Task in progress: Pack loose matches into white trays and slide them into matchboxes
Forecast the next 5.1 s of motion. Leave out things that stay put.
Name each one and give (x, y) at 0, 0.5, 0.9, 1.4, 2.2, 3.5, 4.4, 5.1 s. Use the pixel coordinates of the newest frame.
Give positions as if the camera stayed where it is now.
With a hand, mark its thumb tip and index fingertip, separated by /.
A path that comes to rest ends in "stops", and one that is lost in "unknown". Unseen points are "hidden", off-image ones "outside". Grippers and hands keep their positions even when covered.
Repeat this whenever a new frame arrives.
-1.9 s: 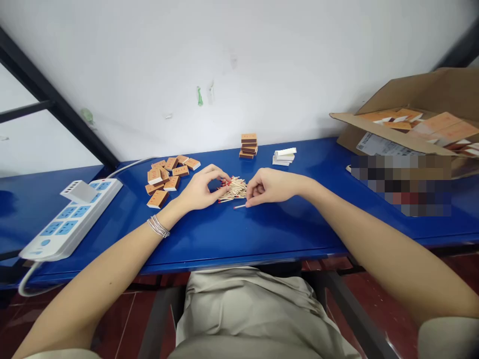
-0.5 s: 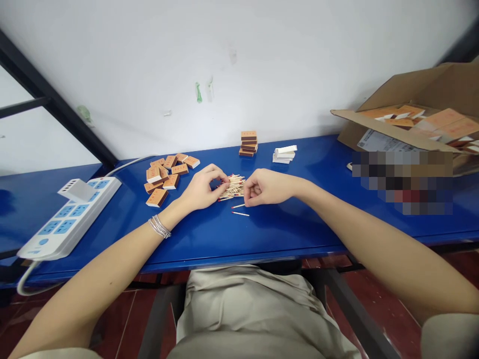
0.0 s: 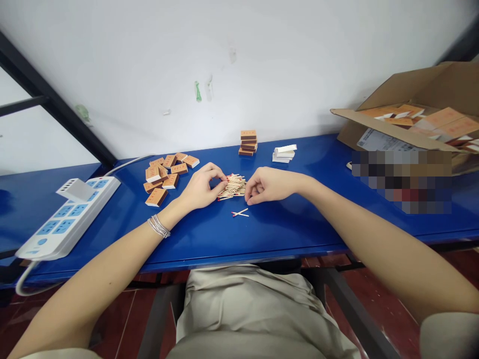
red-tipped wooden match: hidden hidden (235, 180) (237, 209) (242, 210) hidden hidden hidden
left hand: (226, 182)/(226, 183) (224, 179)/(224, 182) (227, 180)/(227, 182) (225, 185)/(227, 185) (228, 187)/(229, 187) (228, 188)/(229, 188) (227, 188)/(227, 189) (228, 202)/(230, 201)
right hand: (251, 203)/(249, 205) (249, 201)/(248, 201) (238, 186)/(241, 185) (242, 207)/(248, 208) (238, 187)/(242, 186) (252, 195)/(250, 197) (252, 205)/(252, 208) (256, 193)/(254, 197)

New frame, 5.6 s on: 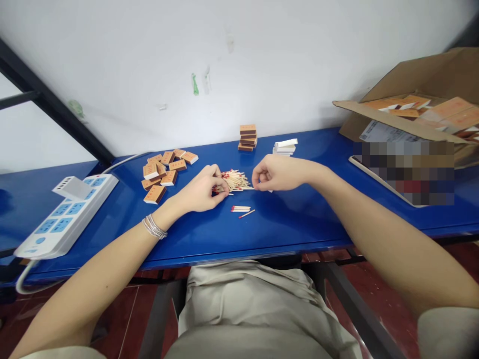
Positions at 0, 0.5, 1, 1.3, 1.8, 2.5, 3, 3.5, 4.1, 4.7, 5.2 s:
red-tipped wooden match: hidden hidden hidden (243, 195) (243, 204) (243, 204) (243, 204) (243, 204) hidden hidden hidden
red-tipped wooden match: hidden hidden hidden hidden (233, 195) (242, 199) stops
left hand: (227, 194)/(227, 195) (224, 194)/(225, 196) (224, 194)/(224, 197) (223, 194)/(223, 197) (229, 195)/(227, 197) (225, 194)/(223, 195) (223, 195)/(223, 195) (231, 195)/(234, 195) (231, 200)/(234, 202) (237, 204)/(238, 203) (235, 198)/(237, 203)
right hand: (260, 189)/(258, 192) (253, 192)/(252, 194) (247, 191)/(245, 195) (255, 194)/(254, 197) (238, 197)/(237, 198) (242, 189)/(241, 187) (236, 190)/(233, 189) (237, 186)/(236, 183) (239, 179)/(239, 177) (240, 176)/(241, 173) (241, 176)/(242, 173)

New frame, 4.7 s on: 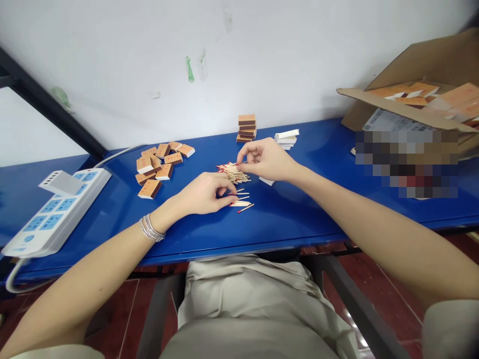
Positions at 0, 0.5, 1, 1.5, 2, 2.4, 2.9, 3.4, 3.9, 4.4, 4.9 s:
left hand: (235, 199)/(236, 197) (233, 192)/(235, 197) (231, 192)/(235, 192) (242, 211)/(244, 209) (232, 212)/(239, 215) (229, 209)/(237, 210) (228, 205)/(229, 201) (229, 205)/(227, 203) (225, 202)/(224, 197) (230, 214)/(228, 197) (238, 209)/(238, 203)
right hand: (239, 169)/(239, 166) (240, 169)/(240, 166) (245, 169)/(245, 168) (247, 182)/(246, 183) (249, 195)/(243, 199) (248, 202)/(248, 205) (244, 192)/(242, 193) (243, 194)/(242, 194) (238, 203)/(240, 202) (234, 205)/(238, 200) (248, 193)/(249, 191)

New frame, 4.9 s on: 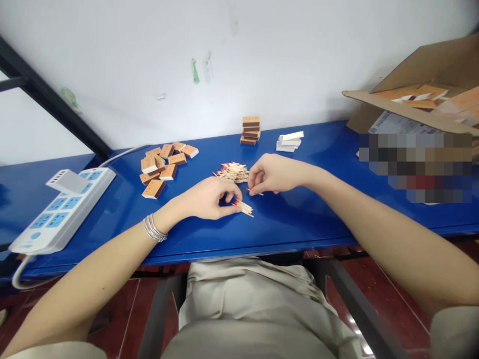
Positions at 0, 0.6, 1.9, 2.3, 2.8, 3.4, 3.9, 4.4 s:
red-tipped wooden match: hidden hidden (236, 173) (234, 171) (239, 201) hidden hidden hidden
red-tipped wooden match: hidden hidden hidden hidden hidden (236, 178) (238, 195) hidden
left hand: (242, 210)/(242, 204) (233, 197)/(241, 194) (233, 176)/(231, 175) (231, 170)/(227, 173) (225, 178)/(226, 176) (229, 180)/(231, 180) (227, 182)/(227, 178) (225, 179)/(226, 180)
right hand: (252, 195)/(253, 192) (249, 181)/(250, 180) (239, 178)/(239, 179) (239, 175)/(240, 176) (249, 201)/(252, 203) (237, 181)/(240, 178) (247, 196)/(252, 195) (239, 186)/(246, 185)

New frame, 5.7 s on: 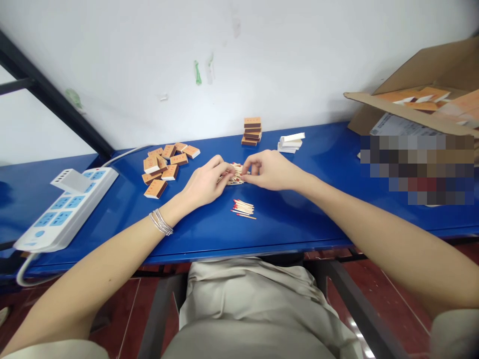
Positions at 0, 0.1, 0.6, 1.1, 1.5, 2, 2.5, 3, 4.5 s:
red-tipped wooden match: hidden hidden (239, 176) (246, 196) hidden hidden hidden hidden hidden
left hand: (231, 174)/(233, 174) (231, 174)/(233, 172) (238, 180)/(238, 173) (239, 197)/(241, 198) (237, 195)/(240, 196) (226, 173)/(227, 173) (224, 174)/(226, 173) (225, 175)/(228, 174) (224, 184)/(228, 182)
right hand: (244, 178)/(245, 177) (241, 177)/(243, 175) (243, 181)/(243, 178) (253, 198)/(253, 198) (248, 178)/(245, 177) (247, 178)/(244, 179) (252, 179)/(248, 181) (251, 196)/(250, 198) (252, 208)/(256, 207)

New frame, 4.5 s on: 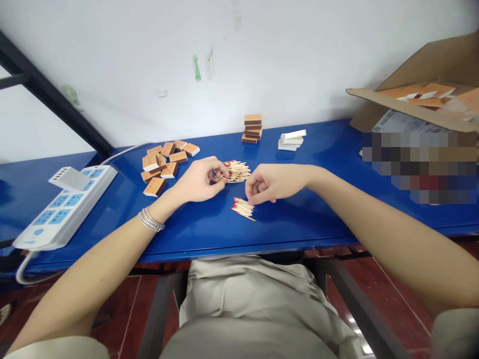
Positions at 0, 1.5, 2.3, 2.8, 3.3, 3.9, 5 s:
red-tipped wooden match: hidden hidden (234, 174) (239, 189) hidden hidden hidden
red-tipped wooden match: hidden hidden hidden hidden hidden (237, 175) (251, 199)
left hand: (224, 182)/(228, 179) (225, 176)/(226, 175) (231, 175)/(231, 176) (229, 172)/(228, 173) (227, 173)/(227, 174) stops
right hand: (252, 206)/(256, 205) (248, 184)/(247, 185) (238, 177)/(237, 172) (245, 191)/(244, 190) (245, 191)/(246, 189) (242, 175)/(238, 177) (257, 181)/(253, 182)

